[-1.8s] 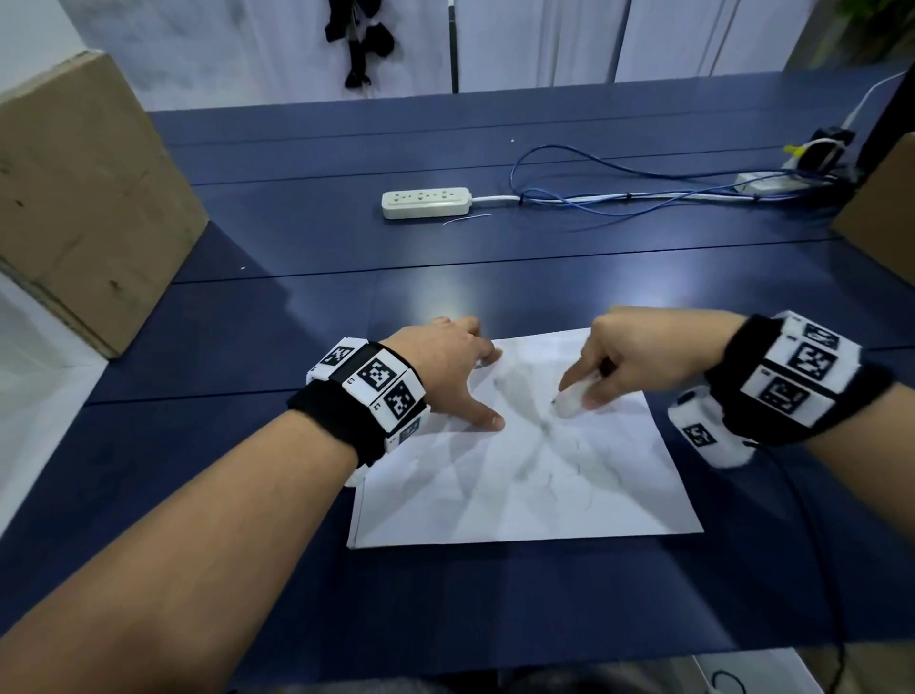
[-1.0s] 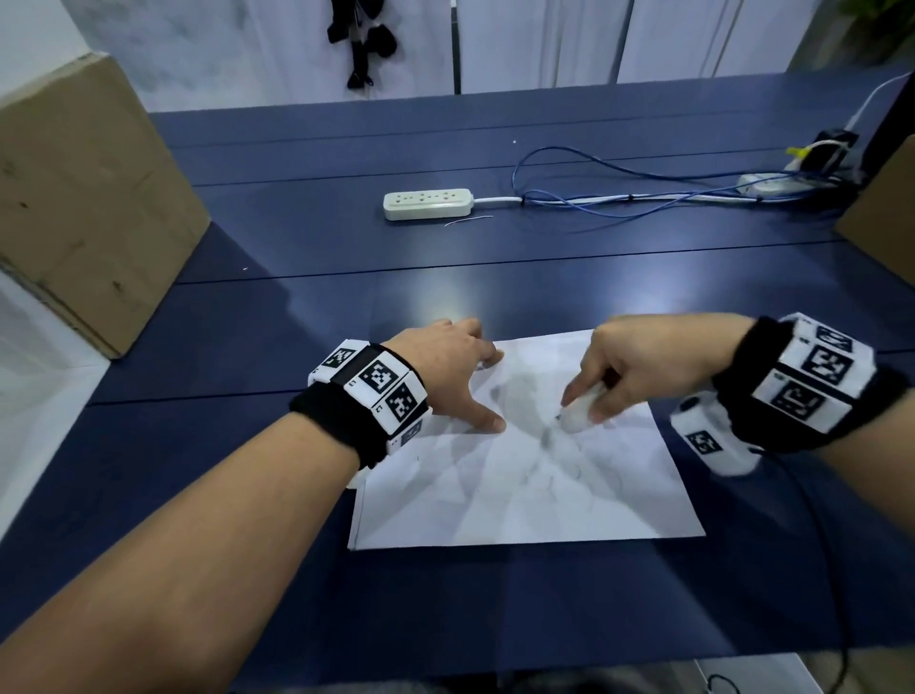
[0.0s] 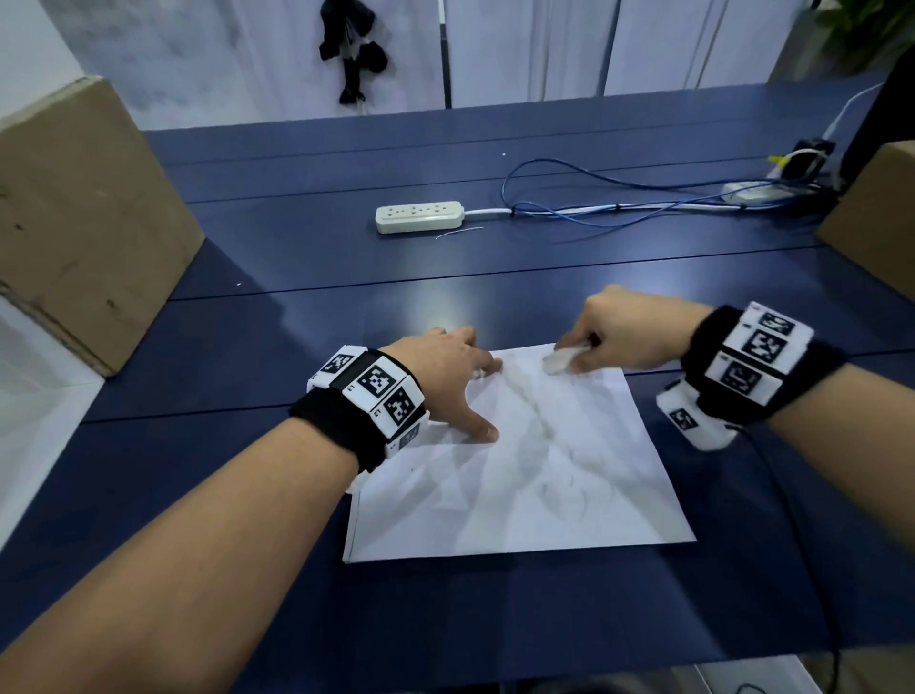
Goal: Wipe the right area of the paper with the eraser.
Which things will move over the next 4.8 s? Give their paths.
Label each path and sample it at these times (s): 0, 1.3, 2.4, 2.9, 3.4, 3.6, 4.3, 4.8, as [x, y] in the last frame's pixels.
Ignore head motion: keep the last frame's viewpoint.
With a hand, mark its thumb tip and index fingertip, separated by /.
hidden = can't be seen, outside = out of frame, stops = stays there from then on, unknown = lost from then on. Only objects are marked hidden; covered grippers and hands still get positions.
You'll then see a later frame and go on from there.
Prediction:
white eraser: [562, 359] [564, 351] [577, 417] [572, 382] [565, 349] [583, 398] [567, 344] [568, 343]
left hand: [499, 436]/[498, 366] [511, 435]/[501, 364] [521, 436]/[507, 362] stops
right hand: [561, 368]/[546, 359] [564, 354]/[548, 349] [588, 417]/[559, 408] [578, 386]/[555, 378] [563, 357]/[550, 351] [592, 404]/[564, 393] [569, 349]/[556, 343] [566, 345]/[559, 343]

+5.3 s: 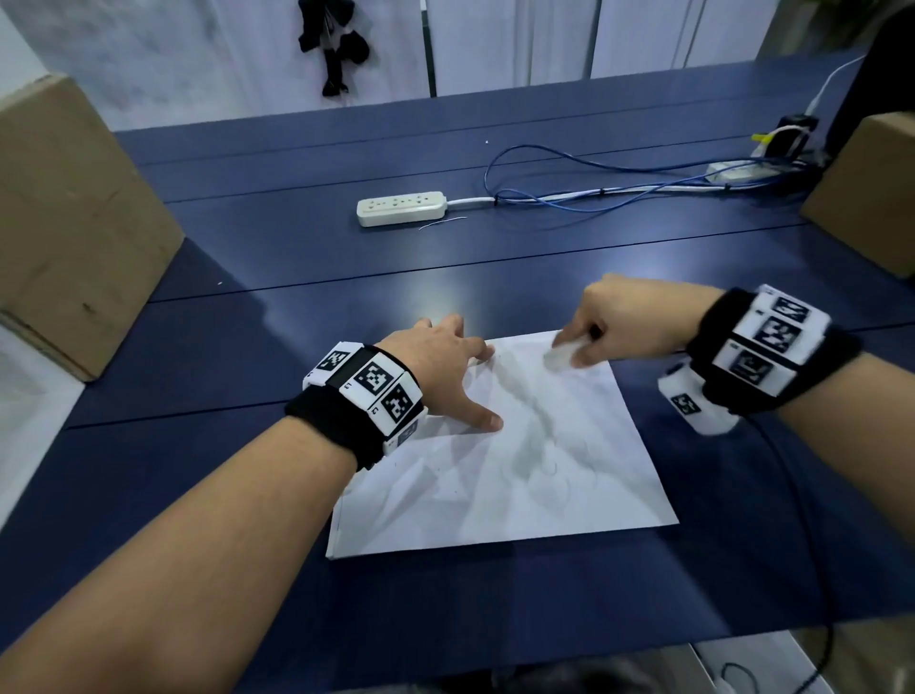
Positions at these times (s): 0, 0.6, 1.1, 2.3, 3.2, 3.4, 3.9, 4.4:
white eraser: [563, 355] [582, 399] [563, 345] [565, 342] [560, 333] [577, 397] [565, 360] [561, 333]
right hand: [570, 360]/[548, 353] [586, 399]/[560, 389] [561, 355]/[553, 352] [562, 350]/[556, 348] [559, 337]/[550, 334] [585, 402]/[556, 392] [565, 367]/[552, 359] [562, 336]/[546, 332]

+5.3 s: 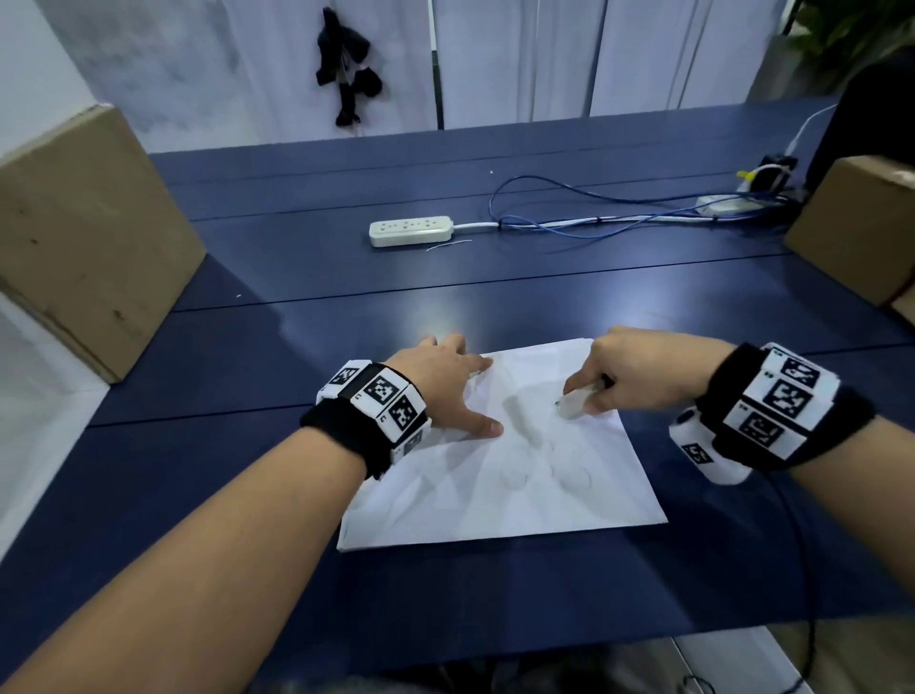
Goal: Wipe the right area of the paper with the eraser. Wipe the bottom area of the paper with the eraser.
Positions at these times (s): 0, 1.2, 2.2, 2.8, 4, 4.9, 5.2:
white eraser: [576, 401] [511, 428] [513, 486] [518, 401] [534, 407] [518, 463] [530, 415]
left hand: [502, 430]/[490, 359] [452, 509]/[459, 409] [453, 512]/[445, 426] [452, 514]/[462, 424] [485, 492]/[465, 423] [460, 543]/[472, 407] [481, 513]/[473, 406]
right hand: [569, 405]/[563, 400] [518, 428]/[497, 417] [515, 486]/[498, 476] [509, 400]/[543, 400] [529, 408]/[570, 414] [517, 463]/[555, 454] [521, 418]/[571, 411]

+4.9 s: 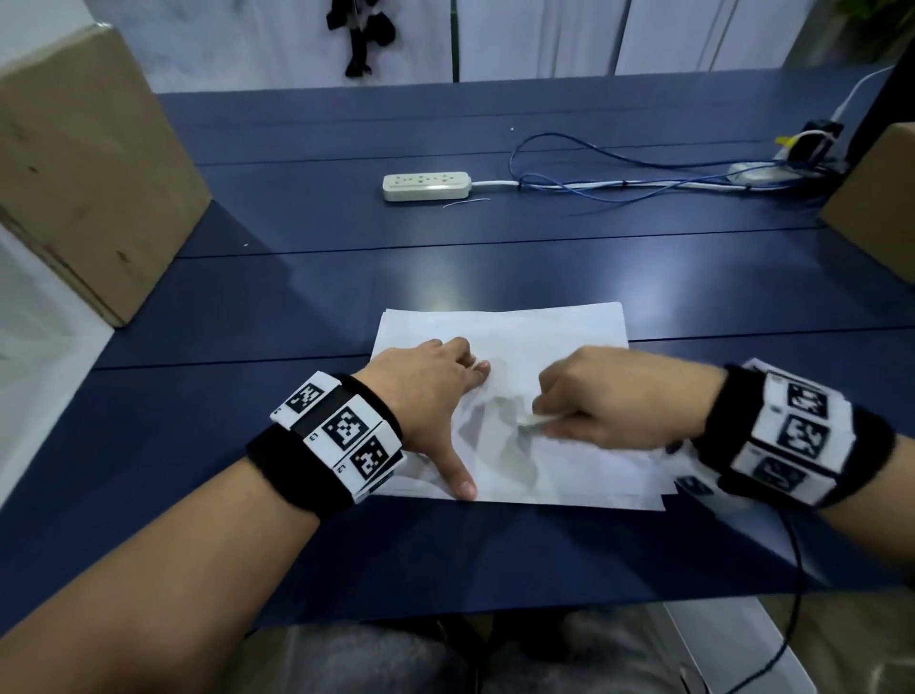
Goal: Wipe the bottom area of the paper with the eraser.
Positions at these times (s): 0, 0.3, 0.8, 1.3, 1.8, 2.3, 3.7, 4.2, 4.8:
white eraser: [536, 425] [550, 378] [547, 409] [553, 439] [562, 457] [557, 430] [559, 373] [566, 365] [571, 459]
left hand: [474, 501]/[489, 368] [496, 472]/[490, 367] [497, 458]/[489, 368] [500, 460]/[503, 363] [504, 464]/[513, 367] [504, 465]/[513, 371] [514, 456]/[507, 376] [497, 461]/[510, 367] [496, 463]/[509, 368]
right hand: [536, 424]/[574, 418] [541, 380]/[592, 376] [556, 406]/[577, 405] [563, 441]/[579, 438] [569, 462]/[586, 454] [565, 432]/[582, 428] [561, 380]/[597, 379] [560, 370]/[609, 366] [587, 460]/[595, 454]

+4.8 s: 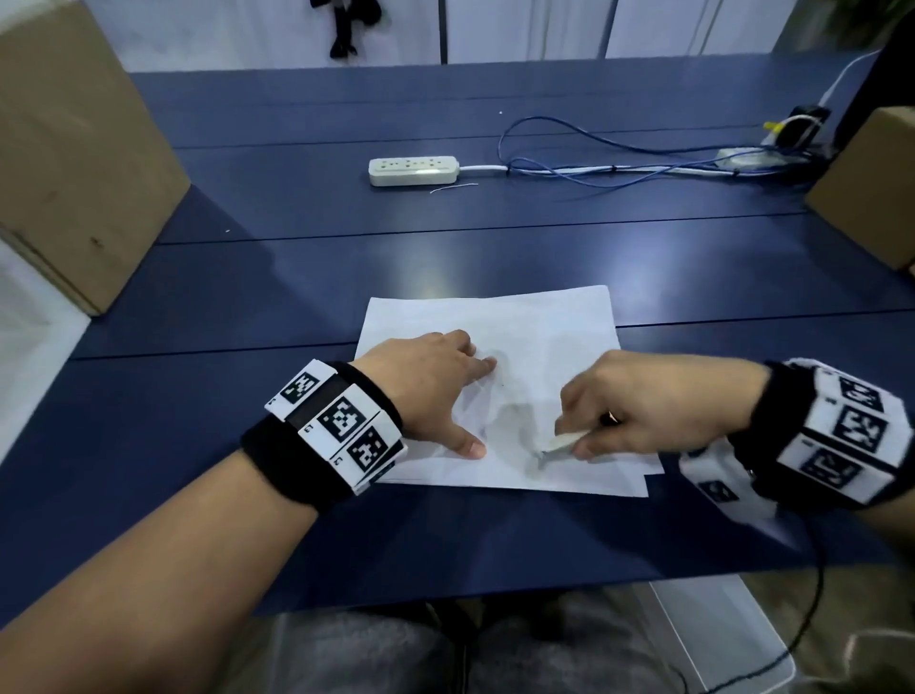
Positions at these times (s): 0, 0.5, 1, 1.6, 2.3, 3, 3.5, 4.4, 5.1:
white eraser: [559, 444] [559, 450] [556, 392] [557, 376] [566, 359] [563, 453] [566, 417] [568, 362] [567, 448]
left hand: [485, 449]/[497, 354] [486, 451]/[496, 358] [486, 453]/[496, 365] [495, 445]/[509, 359] [499, 443]/[512, 358] [498, 445]/[513, 358] [498, 443]/[515, 357] [506, 441]/[518, 355] [517, 450]/[520, 356]
right hand: [575, 445]/[583, 438] [565, 457]/[573, 450] [561, 396]/[587, 392] [566, 379]/[594, 379] [562, 367]/[606, 364] [579, 464]/[593, 458] [572, 413]/[595, 408] [568, 371]/[609, 363] [580, 459]/[594, 455]

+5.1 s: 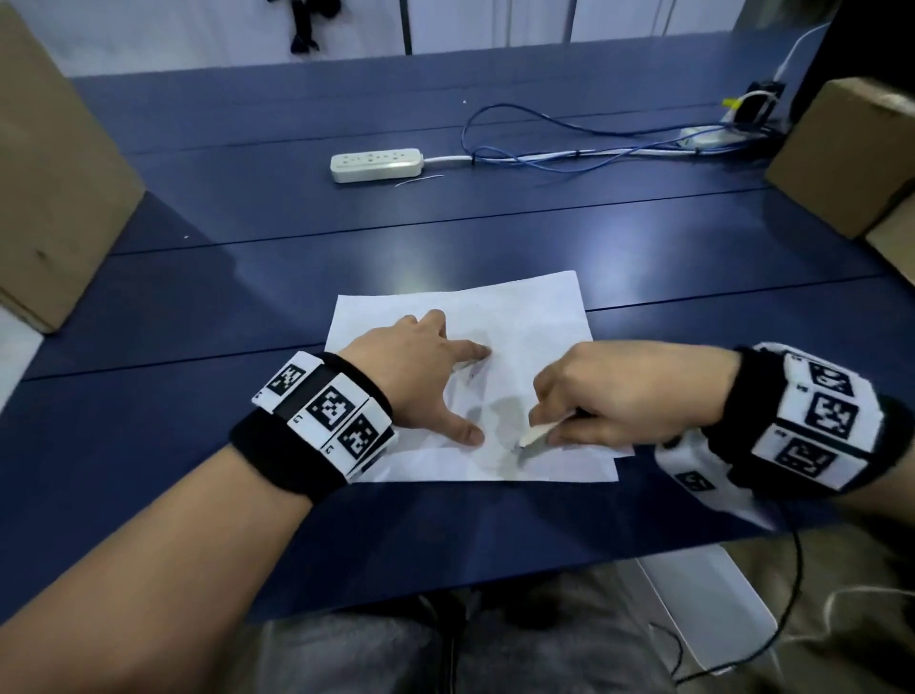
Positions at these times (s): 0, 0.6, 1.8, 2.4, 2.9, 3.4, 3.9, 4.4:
white eraser: [538, 434] [542, 363] [533, 355] [547, 383] [549, 431] [543, 401] [550, 347] [554, 351]
left hand: [488, 439]/[489, 345] [488, 438]/[495, 343] [498, 440]/[494, 355] [504, 438]/[488, 358] [507, 439]/[499, 354] [509, 439]/[515, 349] stops
right hand: [550, 444]/[565, 439] [534, 374]/[583, 363] [539, 367]/[566, 362] [561, 390]/[577, 385] [563, 444]/[569, 439] [552, 408]/[562, 401] [554, 355]/[581, 350] [565, 356]/[593, 353]

